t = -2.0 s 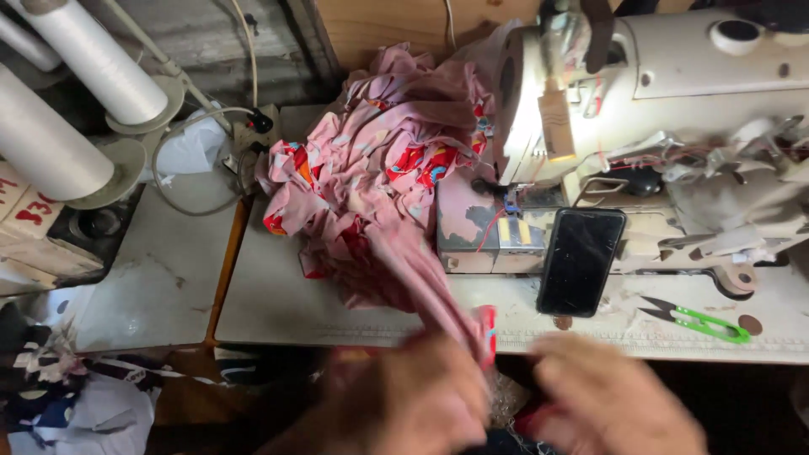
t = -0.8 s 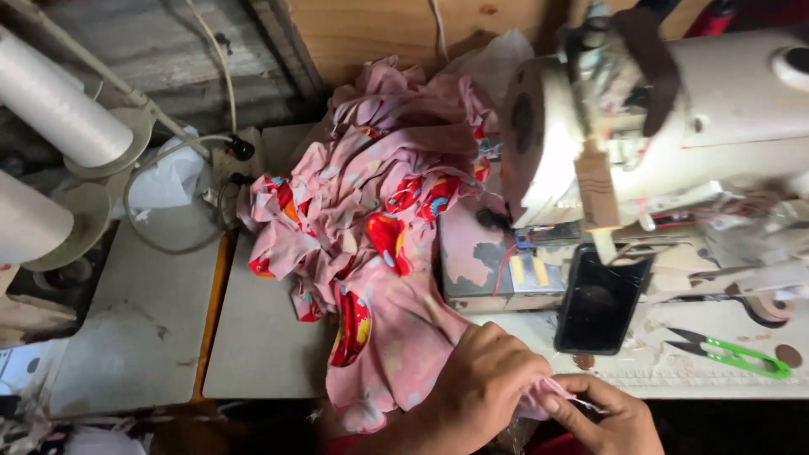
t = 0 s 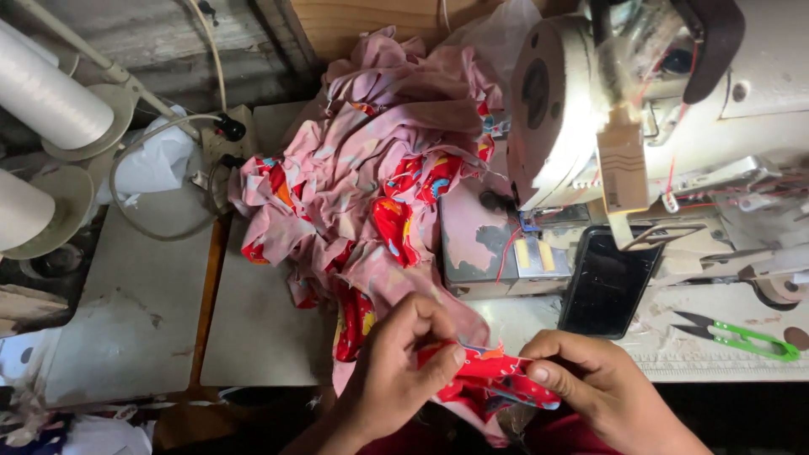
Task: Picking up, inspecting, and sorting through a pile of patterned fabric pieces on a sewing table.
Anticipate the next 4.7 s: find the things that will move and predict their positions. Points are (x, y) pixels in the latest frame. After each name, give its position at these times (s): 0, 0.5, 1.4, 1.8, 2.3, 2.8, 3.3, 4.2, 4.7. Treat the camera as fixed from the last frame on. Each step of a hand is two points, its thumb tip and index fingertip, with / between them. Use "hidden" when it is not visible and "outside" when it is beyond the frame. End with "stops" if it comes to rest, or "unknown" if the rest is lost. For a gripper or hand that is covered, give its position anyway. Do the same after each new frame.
red dinosaur-print garment with pink reverse: (442, 348) (448, 355) (448, 349) (458, 323) (483, 296) (484, 293) (479, 284) (458, 323) (427, 303)
left hand: (465, 351)/(450, 344) (486, 352)/(487, 349) (459, 371)/(459, 357) (481, 228)/(465, 250) (507, 189)/(498, 187) (506, 180)/(504, 176) (487, 146)/(491, 146) outside/(546, 454) (347, 341)/(320, 309)
right hand: (533, 371)/(522, 377) (540, 422)/(519, 375) (532, 415)/(532, 363) (520, 320)/(511, 338) (536, 292)/(522, 310) (532, 326)/(525, 330) (531, 308)/(520, 320) (453, 344)/(419, 352) (413, 344)/(431, 341)

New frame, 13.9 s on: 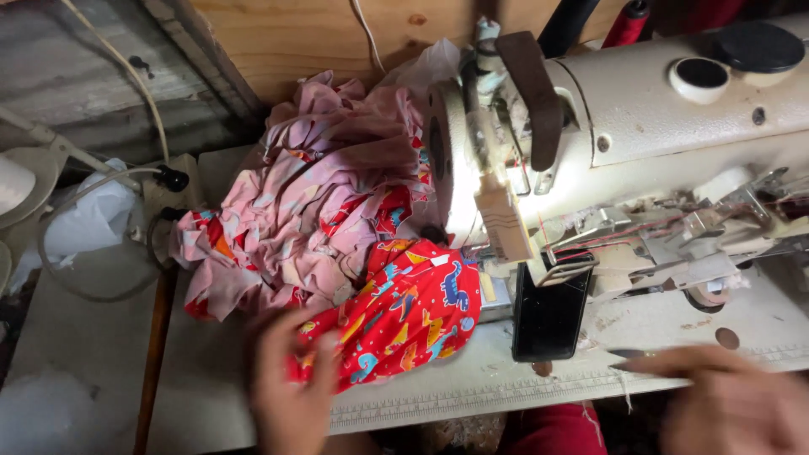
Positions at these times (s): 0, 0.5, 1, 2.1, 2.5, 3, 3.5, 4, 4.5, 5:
red dinosaur-print garment with pink reverse: (398, 310) (350, 344) (361, 314) (322, 406) (334, 403) outside (341, 451) (353, 446) (351, 440) (364, 440)
green thread snips: (647, 358) (647, 358) (647, 358) (438, 352) (496, 415) (564, 441) (544, 432) (525, 423) outside (527, 452)
left hand: (326, 333)/(309, 315) (443, 256)/(440, 245) (445, 234)/(427, 235) (411, 367)/(404, 346) (433, 412)/(434, 432) outside outside/(493, 438) (422, 413)/(415, 365) (436, 407)/(423, 356) (439, 392)/(432, 357)

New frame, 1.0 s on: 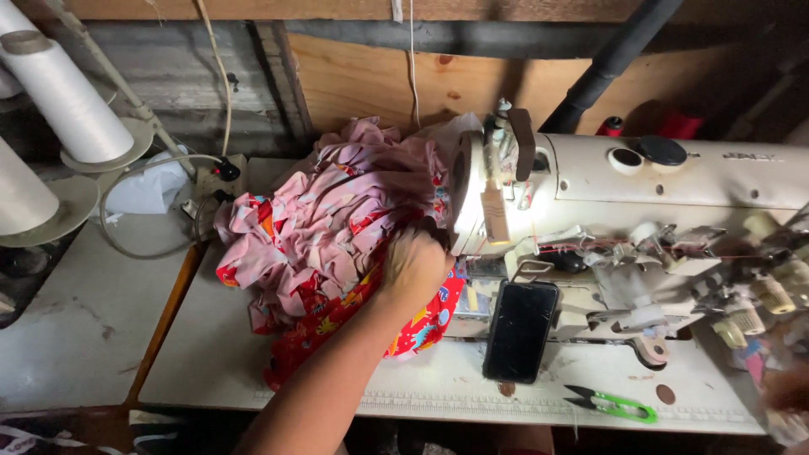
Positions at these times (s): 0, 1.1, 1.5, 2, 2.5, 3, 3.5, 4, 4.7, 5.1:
red dinosaur-print garment with pink reverse: (367, 310) (339, 352) (351, 347) (354, 371) (353, 377) (364, 374) (358, 377) (371, 376) (382, 362) (345, 349)
green thread snips: (613, 404) (436, 331) (474, 382) (521, 401) (507, 394) (494, 387) (494, 415) (490, 417) (550, 404) (630, 376)
left hand: (450, 257)/(435, 256) (412, 338)/(410, 320) (428, 362)/(427, 373) (453, 402)/(473, 400) (446, 392)/(472, 374) (421, 358)/(420, 328) (431, 359)/(426, 325) (435, 350)/(432, 329) (393, 303)/(393, 285) (258, 395)/(285, 381)

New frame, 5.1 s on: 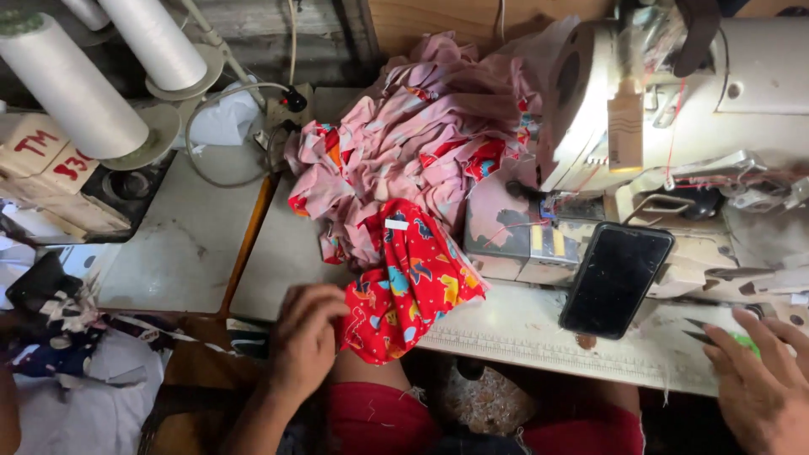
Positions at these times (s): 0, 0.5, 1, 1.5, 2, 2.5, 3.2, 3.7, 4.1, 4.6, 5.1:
red dinosaur-print garment with pink reverse: (404, 281) (443, 415) outside outside outside (474, 402) (472, 286) (468, 273) (467, 271) (475, 259) (484, 256)
left hand: (323, 315)/(347, 305) (440, 418)/(450, 412) outside/(488, 453) (434, 423)/(413, 433) (451, 408)/(439, 403) (418, 368)/(414, 355) (522, 196)/(513, 199) (535, 164)/(535, 159) (522, 179)/(532, 167) (522, 141)/(524, 146) (429, 287)/(429, 245)
right hand: (708, 345)/(708, 331) outside outside/(498, 448) outside/(454, 408) (496, 424)/(491, 412) outside/(552, 447) (548, 351)/(545, 354) (527, 342)/(530, 332) (534, 338)/(536, 327) (533, 302)/(531, 297) (548, 299)/(533, 309)

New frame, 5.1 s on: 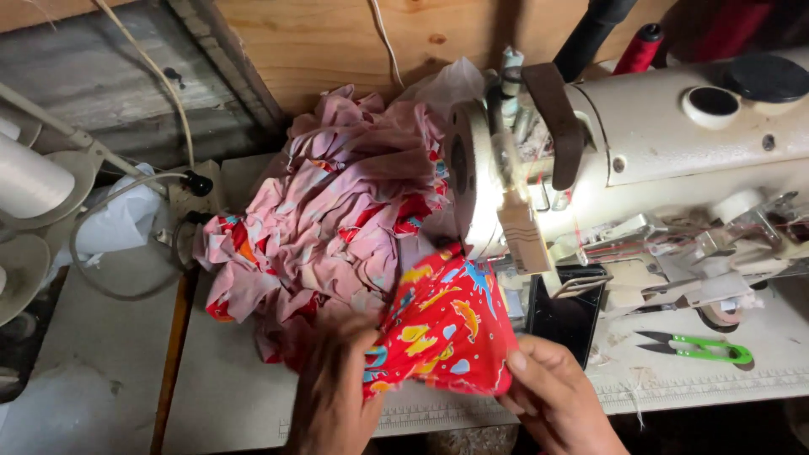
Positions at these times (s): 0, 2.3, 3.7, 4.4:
red dinosaur-print garment with pink reverse: (436, 326) (419, 346) (435, 363) (418, 323)
left hand: (387, 373)/(376, 333) (311, 404)/(303, 373) (350, 401)/(347, 366) (347, 336)/(350, 325)
right hand: (512, 358)/(500, 369) (504, 370)/(499, 366) (526, 424)/(512, 399) (492, 341)/(491, 333)

